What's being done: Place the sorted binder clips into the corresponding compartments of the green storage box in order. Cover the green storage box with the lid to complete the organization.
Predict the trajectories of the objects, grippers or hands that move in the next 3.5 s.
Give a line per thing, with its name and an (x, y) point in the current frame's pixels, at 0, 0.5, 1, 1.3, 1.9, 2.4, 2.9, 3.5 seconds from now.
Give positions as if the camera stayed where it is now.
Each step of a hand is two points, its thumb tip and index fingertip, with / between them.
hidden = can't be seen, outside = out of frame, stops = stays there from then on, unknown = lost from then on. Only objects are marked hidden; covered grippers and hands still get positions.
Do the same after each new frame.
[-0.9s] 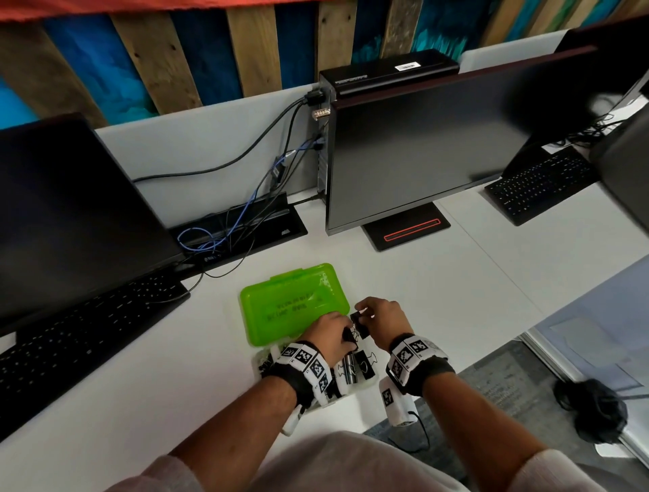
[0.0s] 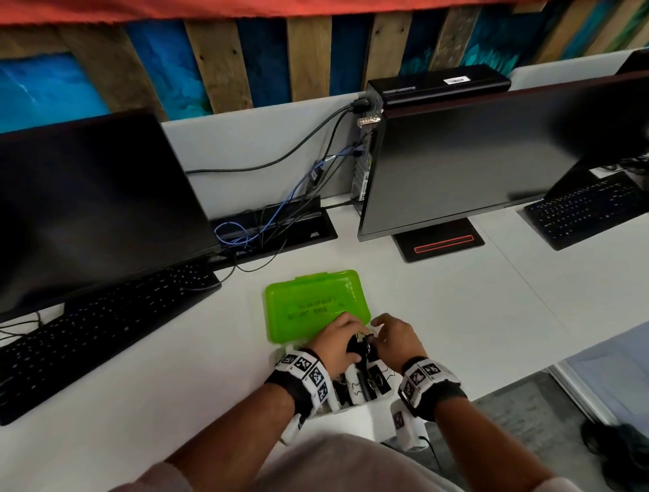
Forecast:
green hinged storage box lid: (316, 305) (316, 305) (316, 305) (316, 305) (321, 302) (334, 364) (333, 366) (333, 360)
left hand: (360, 357)/(366, 330) (359, 345)/(367, 337) (359, 367)/(366, 325) (327, 330)/(340, 295) (276, 323)/(272, 290) (314, 413)/(317, 387) (327, 414)/(318, 386) (326, 417)/(317, 386)
right hand: (372, 338)/(371, 328) (370, 346)/(371, 334) (371, 351)/(370, 341) (370, 331)/(376, 329) (374, 323)/(373, 334) (368, 372)/(375, 332) (356, 406)/(361, 390) (359, 419)/(363, 392)

